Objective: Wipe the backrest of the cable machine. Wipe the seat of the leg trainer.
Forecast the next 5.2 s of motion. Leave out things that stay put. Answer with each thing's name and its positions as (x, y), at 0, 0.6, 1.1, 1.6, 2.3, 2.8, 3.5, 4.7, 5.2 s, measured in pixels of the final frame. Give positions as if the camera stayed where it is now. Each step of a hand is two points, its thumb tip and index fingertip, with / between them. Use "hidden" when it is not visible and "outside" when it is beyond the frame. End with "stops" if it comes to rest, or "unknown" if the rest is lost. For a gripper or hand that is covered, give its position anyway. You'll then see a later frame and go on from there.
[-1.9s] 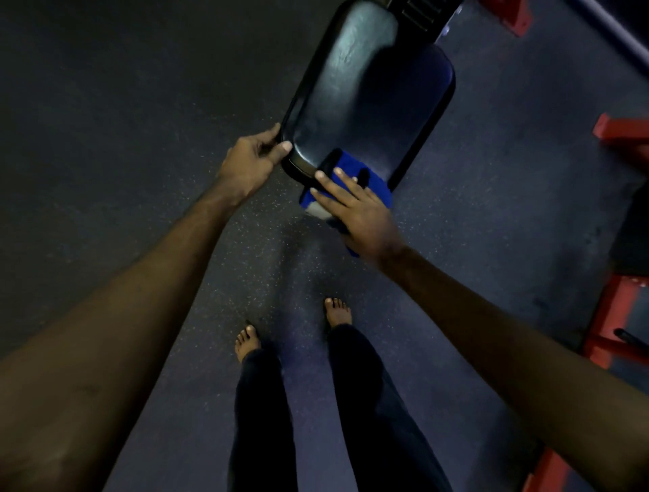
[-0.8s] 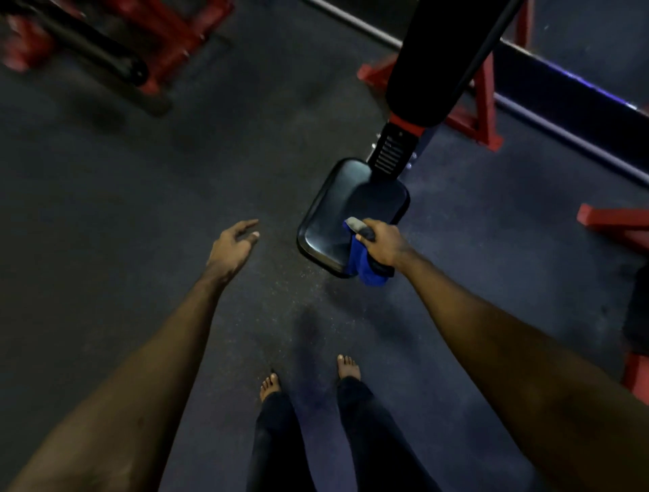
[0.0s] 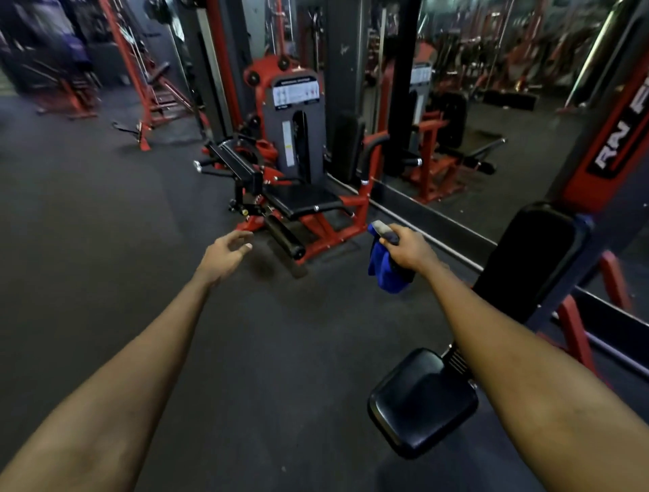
blue cleaning cloth with grey and black part: (388, 260) (338, 169) (316, 124) (322, 111) (348, 101) (360, 103) (361, 116) (353, 114) (351, 114)
left hand: (249, 244)/(253, 233) (226, 154)/(229, 145) (232, 127)/(236, 115) (253, 111)/(255, 102) (294, 94)/(293, 89) (316, 98)/(316, 94) (337, 128)/(335, 125) (346, 131)/(339, 128) (346, 139)/(338, 135)
right hand: (381, 237)/(381, 232) (332, 147)/(334, 145) (312, 109)/(315, 110) (320, 97)/(324, 97) (345, 92)/(348, 92) (358, 94)/(360, 96) (352, 119)/(352, 114) (344, 119)/(346, 110) (343, 117)/(343, 112)

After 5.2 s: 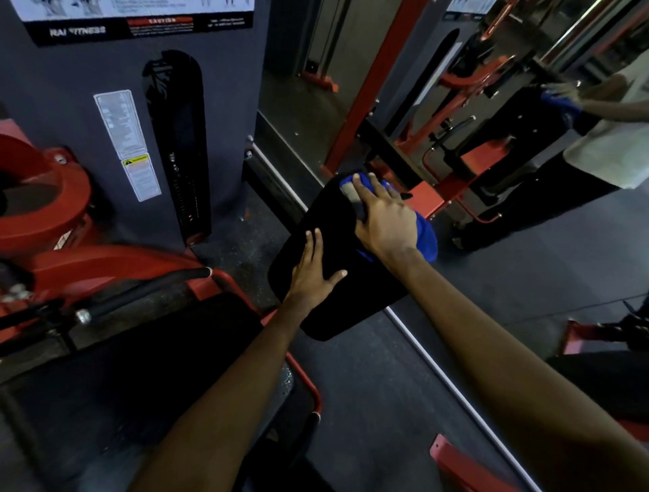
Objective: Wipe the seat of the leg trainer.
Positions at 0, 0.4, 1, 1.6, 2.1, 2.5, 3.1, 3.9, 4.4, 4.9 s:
blue cleaning cloth with grey and black part: (390, 215) (382, 209) (357, 200) (339, 210) (396, 235) (412, 269) (392, 298) (372, 240) (328, 235) (334, 221)
left hand: (345, 274)/(316, 233) (341, 287)/(314, 248) (333, 278)/(303, 254) (317, 278)/(295, 252) (331, 222)/(320, 191) (346, 223)/(359, 184) (352, 260)/(347, 205) (287, 295)/(271, 263) (322, 290)/(298, 275) (321, 287)/(291, 275)
right hand: (355, 211)/(356, 180) (345, 210)/(345, 182) (321, 221)/(314, 198) (309, 228)/(306, 211) (371, 245)/(375, 207) (398, 275)/(426, 249) (394, 292)/(418, 291) (344, 246)/(329, 207) (296, 252)/(291, 228) (299, 240)/(302, 224)

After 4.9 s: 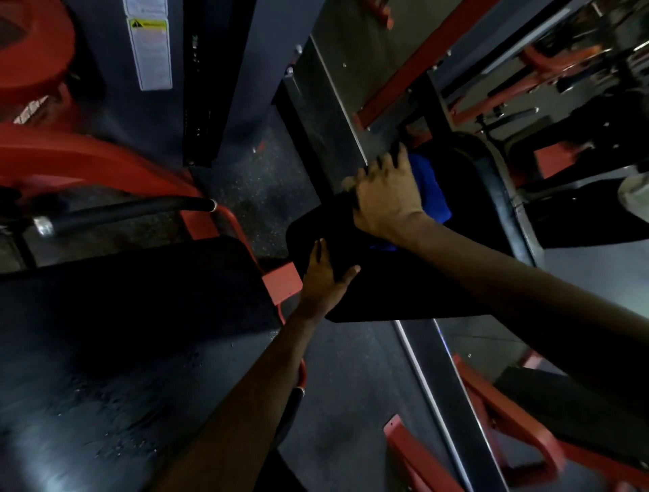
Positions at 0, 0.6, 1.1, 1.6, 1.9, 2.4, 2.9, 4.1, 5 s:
blue cleaning cloth with grey and black part: (411, 195) (335, 224) (333, 237) (331, 273) (331, 271) (377, 236) (437, 226) (500, 277) (357, 302)
left hand: (360, 268)/(322, 242) (340, 286)/(309, 265) (254, 307)/(238, 273) (233, 317)/(221, 278) (235, 316)/(222, 278) (249, 299)/(237, 265) (338, 250)/(320, 209) (426, 215)/(442, 148) (358, 242)/(353, 187)
right hand: (358, 205)/(364, 185) (302, 238)/(298, 221) (297, 251)/(288, 229) (298, 284)/(290, 268) (298, 273)/(291, 258) (343, 254)/(324, 224) (391, 229)/(389, 195) (465, 273)/(498, 236) (332, 291)/(334, 264)

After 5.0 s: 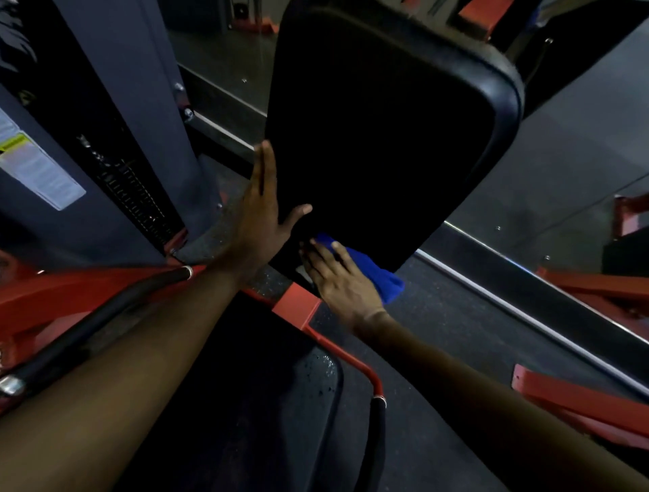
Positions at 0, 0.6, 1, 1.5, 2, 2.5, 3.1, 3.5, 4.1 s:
blue cleaning cloth with grey and black part: (357, 270) (343, 286) (385, 254) (475, 137) (431, 238) (387, 261) (347, 278) (339, 294) (329, 326)
left hand: (307, 206)/(263, 154) (296, 211)/(259, 164) (291, 191)/(268, 131) (347, 140)/(347, 56) (427, 138)/(452, 43) (459, 160)/(440, 49) (439, 166)/(434, 44) (441, 168)/(424, 36) (372, 163)/(332, 81)
right hand: (325, 275)/(308, 246) (307, 292)/(288, 271) (375, 272)/(359, 228) (447, 180)/(494, 102) (432, 231)/(451, 214) (420, 239)/(422, 237) (391, 271)/(377, 271) (380, 300)/(359, 289) (341, 315)/(333, 313)

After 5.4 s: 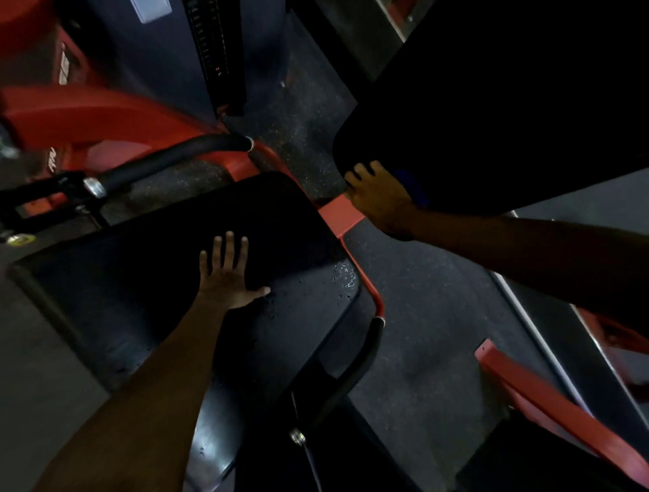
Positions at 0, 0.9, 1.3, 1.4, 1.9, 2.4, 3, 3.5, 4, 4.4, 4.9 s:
blue cleaning cloth with grey and black part: (398, 189) (381, 154) (346, 169) (309, 195) (295, 201) (281, 191) (297, 205) (308, 225) (341, 260) (336, 302) (345, 296)
left hand: (270, 290)/(240, 239) (249, 252)/(220, 208) (235, 232)/(202, 194) (233, 230)/(202, 194) (227, 223)/(198, 193) (227, 222)/(197, 194) (226, 221)/(198, 193) (227, 220)/(199, 192) (230, 223)/(200, 193) (238, 251)/(206, 214) (237, 251)/(207, 213)
right hand: (369, 206)/(361, 194) (350, 173)/(345, 159) (321, 191)/(315, 178) (282, 175)/(290, 176) (272, 187)/(286, 177) (260, 174)/(271, 171) (278, 197)/(291, 186) (292, 208)/(302, 199) (319, 238)/(332, 233) (323, 295)/(342, 284) (341, 291)/(356, 282)

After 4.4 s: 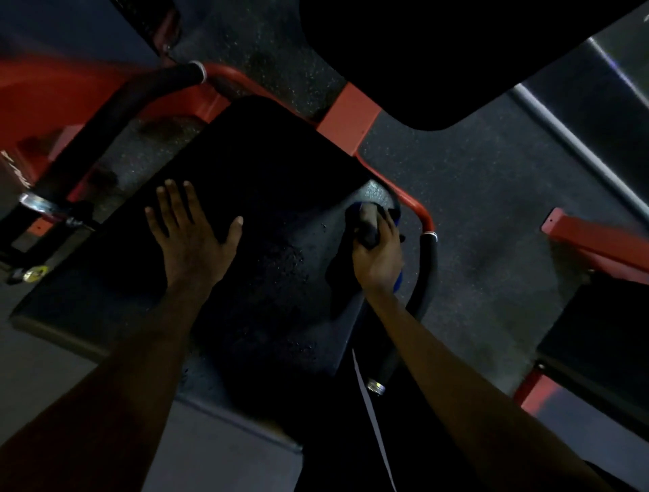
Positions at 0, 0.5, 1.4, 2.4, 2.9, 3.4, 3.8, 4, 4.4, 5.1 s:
blue cleaning cloth with grey and black part: (373, 235) (382, 225) (323, 192) (239, 137) (248, 146) (299, 177) (278, 186) (290, 232) (340, 248) (341, 278)
left hand: (238, 217)/(181, 186) (236, 217)/(181, 184) (222, 212)/(175, 183) (169, 207)/(125, 196) (173, 209)/(129, 196) (171, 207)/(130, 195) (171, 208)/(128, 194) (173, 209)/(133, 194) (196, 287)/(150, 267) (189, 290)/(148, 273)
right hand: (356, 233)/(374, 211) (375, 221)/(390, 204) (294, 195)/(313, 160) (212, 131)/(217, 116) (224, 142)/(233, 120) (269, 170)/(286, 148) (254, 192)/(258, 159) (262, 237)/(268, 204) (315, 255)/(323, 228) (338, 285)/(342, 254)

